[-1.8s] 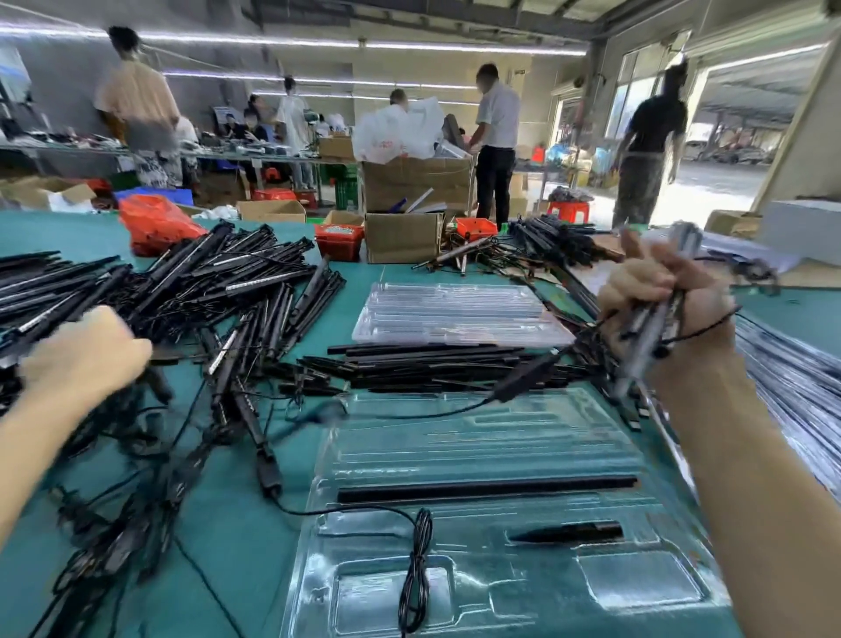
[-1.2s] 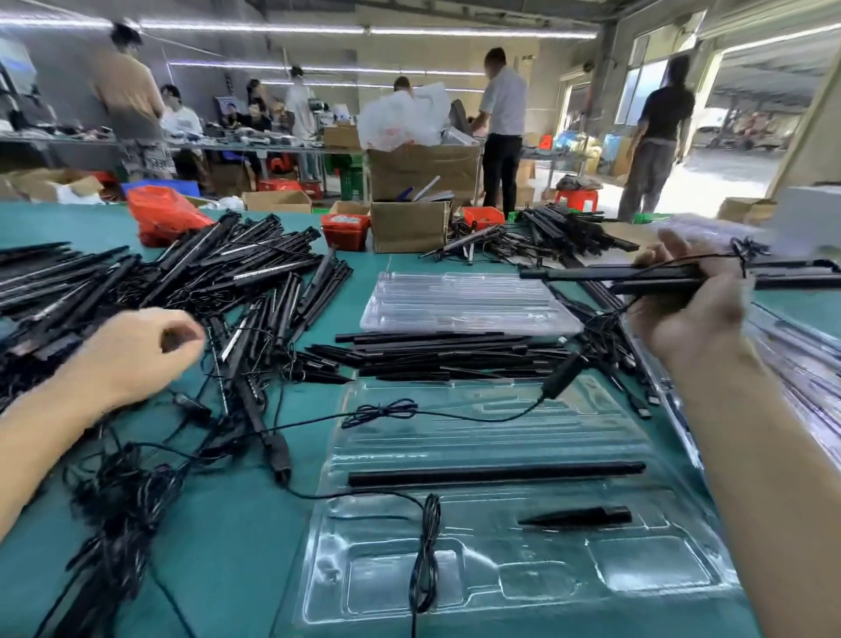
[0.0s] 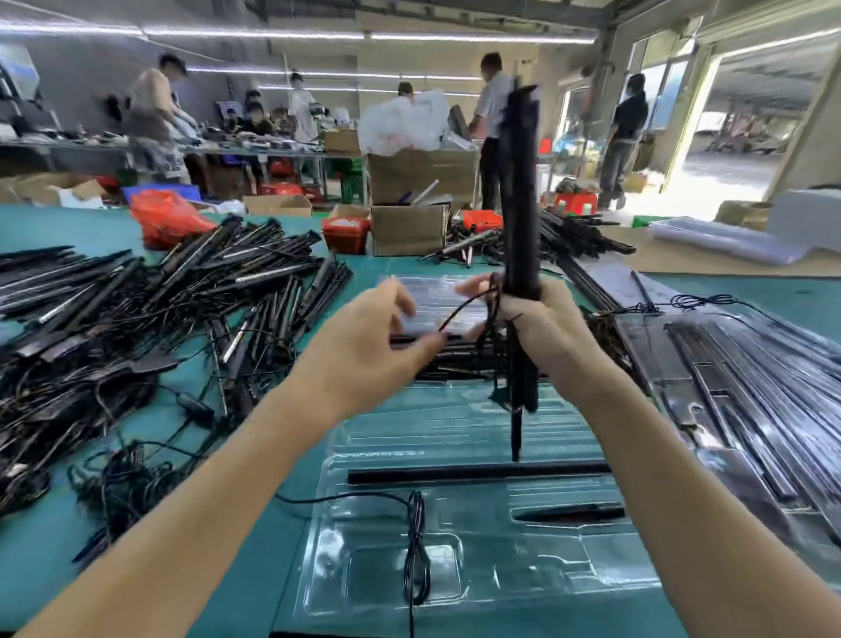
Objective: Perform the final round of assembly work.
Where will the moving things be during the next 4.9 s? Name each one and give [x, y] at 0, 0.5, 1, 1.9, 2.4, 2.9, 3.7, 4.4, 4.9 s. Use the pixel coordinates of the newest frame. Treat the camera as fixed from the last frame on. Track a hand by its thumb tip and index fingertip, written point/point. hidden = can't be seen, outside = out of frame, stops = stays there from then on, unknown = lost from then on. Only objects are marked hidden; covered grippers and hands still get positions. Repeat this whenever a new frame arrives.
black LED light bars with cable: [522, 263] [581, 247] [476, 300] [424, 370] [431, 370] [415, 358] [432, 353] [475, 426] [494, 498]
bundled black cable with inline controller: [415, 550] [313, 439] hidden hidden hidden hidden hidden hidden hidden
left hand: [442, 337]/[420, 324] [296, 407]/[301, 405] [285, 189]/[310, 217] [289, 369]/[300, 360] [296, 367]/[306, 360] [261, 375]/[271, 369] [294, 361]/[307, 352] [345, 427]/[360, 421] [374, 466]/[370, 466]
right hand: [490, 309]/[468, 301] [541, 282]/[521, 265] [503, 325]/[484, 302] [621, 345]/[649, 346] [539, 410]/[511, 410] [776, 282]/[787, 275] [524, 404]/[507, 402] [691, 280]/[702, 274] [702, 248]/[713, 238]

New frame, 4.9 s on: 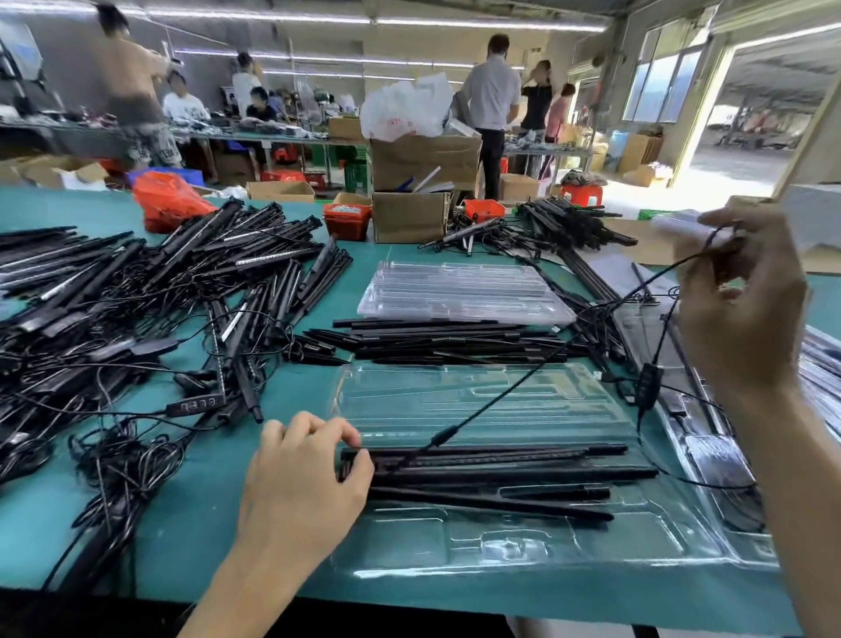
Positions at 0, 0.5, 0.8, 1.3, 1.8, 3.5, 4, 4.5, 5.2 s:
black LED light bars with cable: [480, 476] [488, 479] [461, 471] [457, 472] [446, 463] [467, 490] [451, 482] [417, 468] [418, 476]
clear plastic clamshell tray: [493, 463] [493, 463] [460, 454] [457, 453] [422, 458] stops
left hand: [365, 445]/[361, 444] [424, 499]/[433, 473] [394, 489]/[409, 450] [382, 483]/[400, 458] [549, 494]/[520, 521] unknown
right hand: [693, 235]/[705, 225] [562, 322]/[574, 344] [529, 343]/[537, 361] [569, 316]/[570, 325] [524, 260]/[532, 255] [521, 386]/[538, 408] [512, 405]/[528, 405] [544, 290]/[490, 276] [577, 388]/[569, 401]

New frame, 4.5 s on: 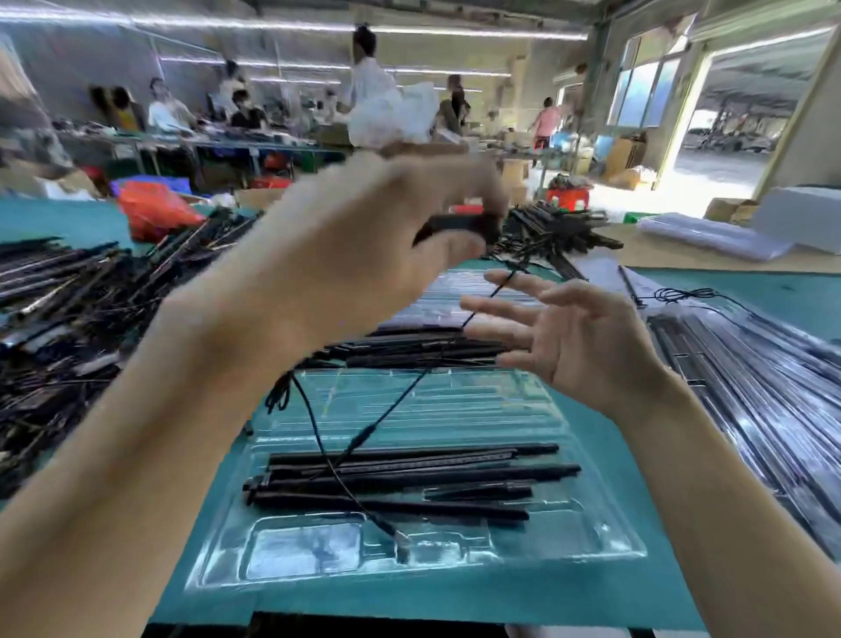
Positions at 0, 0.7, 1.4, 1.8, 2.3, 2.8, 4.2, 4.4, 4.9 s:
clear plastic clamshell tray: [414, 464] [414, 464] [414, 464] [414, 464] [414, 464] [414, 464] [422, 467] [424, 464] [432, 480]
left hand: [486, 237]/[508, 202] [434, 559]/[453, 534] [142, 384]/[137, 365] [424, 564]/[416, 537] [418, 528]/[445, 520] [435, 598]/[437, 549] [293, 387]/[280, 398] [306, 345]/[294, 377] [354, 412]/[358, 425]
right hand: [530, 296]/[478, 283] [566, 392]/[559, 404] [552, 445]/[549, 433] [546, 443]/[563, 427] [542, 458]/[547, 434] [524, 504]/[523, 500] [547, 540]/[553, 535] [551, 542]/[560, 539] [538, 508]/[576, 486]

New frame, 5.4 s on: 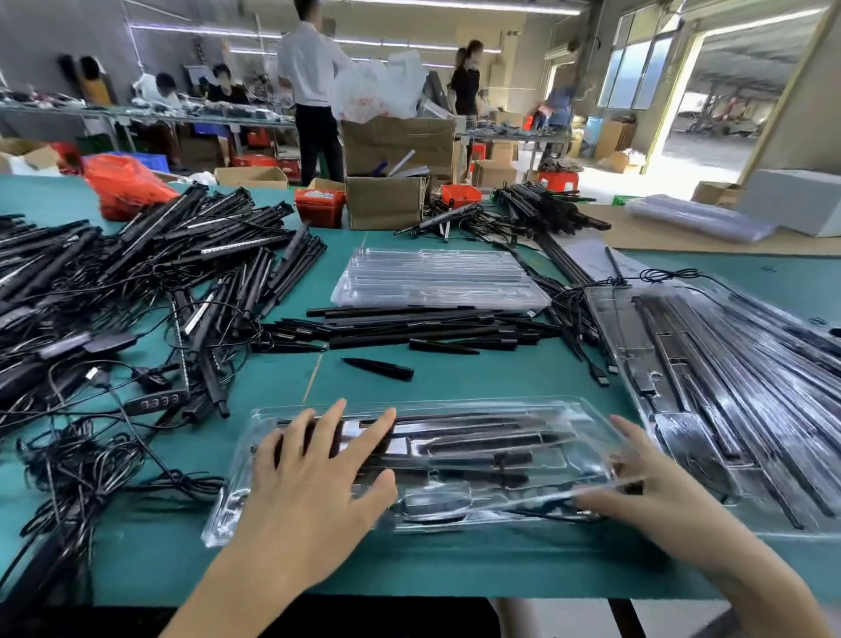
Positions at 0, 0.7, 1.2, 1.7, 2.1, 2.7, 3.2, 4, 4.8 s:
black LED light bars with cable: [414, 450] [414, 443] [411, 436] [411, 438] [403, 436] [401, 434] [396, 431] [403, 440] [402, 443]
clear plastic clamshell tray: [420, 464] [420, 455] [418, 450] [418, 450] [410, 447] [408, 444] [406, 442] [407, 457] [407, 463]
left hand: [387, 464]/[391, 401] [383, 455]/[390, 395] [379, 439]/[384, 389] [388, 433]/[382, 383] [383, 430]/[376, 384] [380, 426]/[374, 383] [389, 443]/[372, 383] [384, 465]/[382, 396] [380, 463]/[381, 397]
right hand: [568, 510]/[587, 422] [589, 462]/[568, 461] [598, 465]/[582, 453] [561, 468]/[571, 449] [566, 440]/[590, 440] [524, 466]/[524, 447] [530, 449]/[531, 446] [576, 456]/[593, 482] [586, 488]/[599, 494]

